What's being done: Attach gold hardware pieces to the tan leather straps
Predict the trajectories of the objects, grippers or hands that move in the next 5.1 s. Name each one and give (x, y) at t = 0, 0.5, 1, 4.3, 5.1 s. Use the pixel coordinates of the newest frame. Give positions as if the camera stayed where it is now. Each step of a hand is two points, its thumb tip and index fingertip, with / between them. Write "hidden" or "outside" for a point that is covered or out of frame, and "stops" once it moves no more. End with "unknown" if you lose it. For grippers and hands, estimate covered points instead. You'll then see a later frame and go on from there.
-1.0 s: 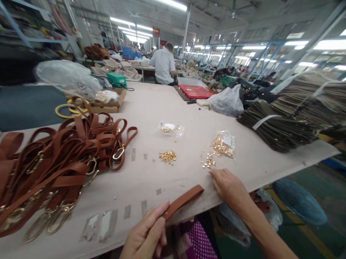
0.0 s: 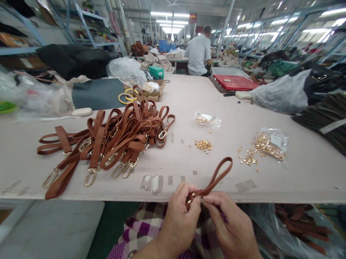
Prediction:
tan leather strap with gold clasp: (212, 181) (215, 184) (229, 197) hidden hidden
tan leather strap with gold clasp: hidden hidden hidden (84, 79) (174, 167)
left hand: (198, 196)/(202, 199) (201, 203)/(208, 203) (216, 215)/(225, 211) (88, 101)/(100, 102) (164, 182)/(170, 190)
right hand: (209, 204)/(201, 202) (211, 207)/(204, 206) (223, 212)/(218, 204) unknown

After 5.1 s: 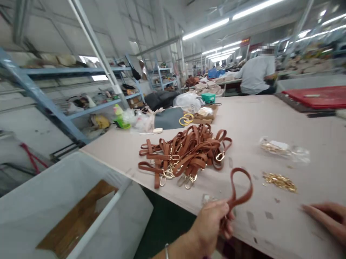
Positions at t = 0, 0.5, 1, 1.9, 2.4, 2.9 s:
tan leather strap with gold clasp: (238, 193) (245, 192) (284, 211) (309, 220) (318, 234) (293, 214)
left hand: (227, 204)/(233, 217) (249, 223)/(252, 217) (272, 236)/(282, 229) (289, 233)/(291, 223) (287, 227)/(286, 222) (288, 235)/(289, 234)

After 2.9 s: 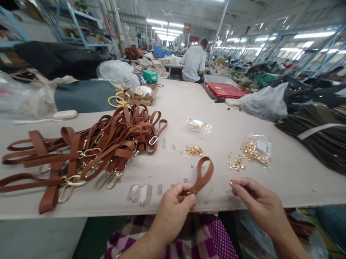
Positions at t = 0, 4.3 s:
tan leather strap with gold clasp: (30, 183) (212, 213)
left hand: (196, 197)/(197, 194) (210, 221)/(214, 215)
right hand: (232, 184)/(230, 183) (221, 226)/(215, 225)

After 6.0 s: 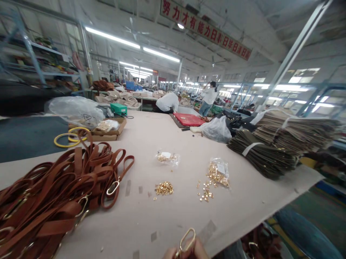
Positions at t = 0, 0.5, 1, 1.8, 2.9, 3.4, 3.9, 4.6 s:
tan leather strap with gold clasp: hidden hidden (161, 244) outside hidden hidden hidden hidden

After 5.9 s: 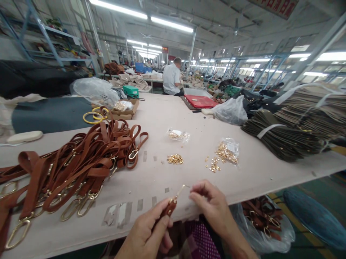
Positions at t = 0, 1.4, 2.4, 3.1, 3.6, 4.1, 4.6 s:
tan leather strap with gold clasp: (170, 208) (158, 208) hidden hidden hidden hidden hidden
tan leather strap with gold clasp: (5, 214) (5, 214) (5, 214) outside outside outside (129, 204)
left hand: (169, 213)/(174, 199) (165, 211)/(172, 213) unknown
right hand: (192, 192)/(193, 194) (173, 214)/(167, 221) unknown

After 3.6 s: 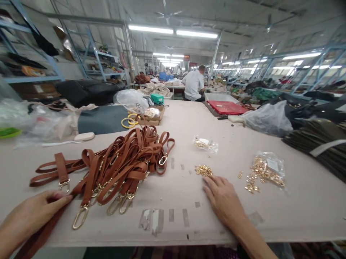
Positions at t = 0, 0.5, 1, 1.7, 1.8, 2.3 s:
tan leather strap with gold clasp: (62, 213) (60, 206) (176, 219) (214, 241) (216, 242) (229, 245)
right hand: (206, 186)/(203, 178) (210, 183)/(208, 181) (216, 197)/(214, 196) (213, 238)/(210, 240) (214, 239)/(212, 244) (217, 243)/(223, 246)

